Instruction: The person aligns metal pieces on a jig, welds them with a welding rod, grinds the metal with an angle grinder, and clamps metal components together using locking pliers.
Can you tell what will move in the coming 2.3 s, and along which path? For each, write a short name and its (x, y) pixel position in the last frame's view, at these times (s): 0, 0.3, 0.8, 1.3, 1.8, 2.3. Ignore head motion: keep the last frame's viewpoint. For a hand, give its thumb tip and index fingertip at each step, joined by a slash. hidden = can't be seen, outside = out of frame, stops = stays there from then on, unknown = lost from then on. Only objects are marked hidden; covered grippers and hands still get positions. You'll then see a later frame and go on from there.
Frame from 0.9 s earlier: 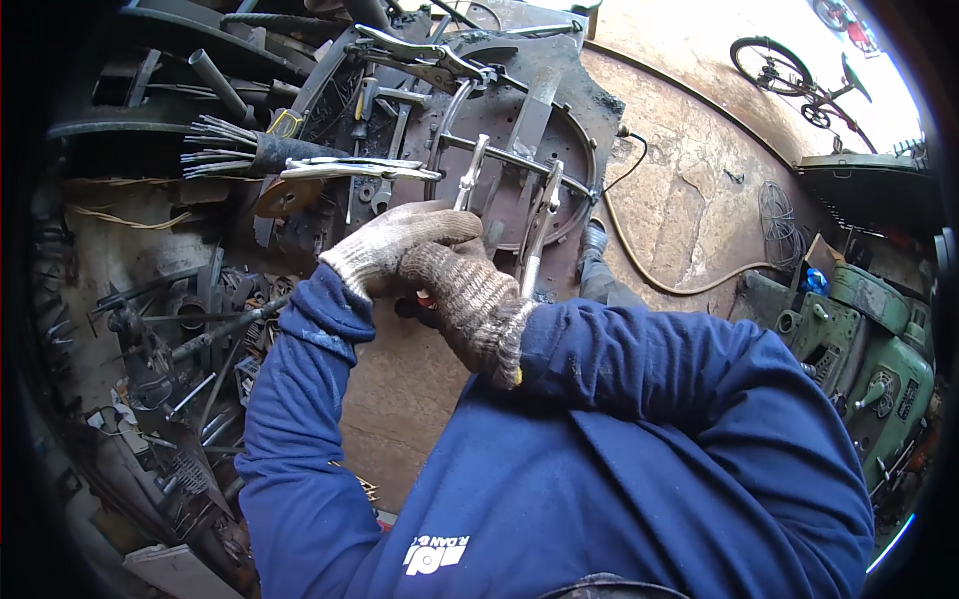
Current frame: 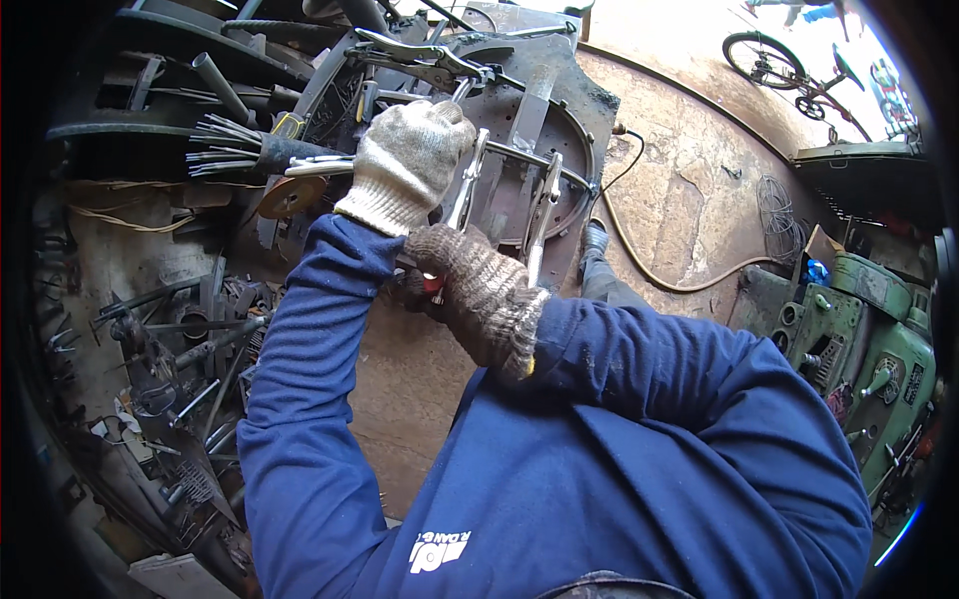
left hand: (461, 145)/(463, 133) (468, 143)/(459, 140) (412, 224)/(413, 213) (424, 250)/(446, 251) (419, 250)/(448, 245) (418, 265)/(438, 238)
right hand: (415, 261)/(400, 253) (407, 280)/(393, 259) (399, 272)/(403, 247) (405, 250)/(391, 247) (414, 241)/(429, 223) (697, 54)/(665, 40)

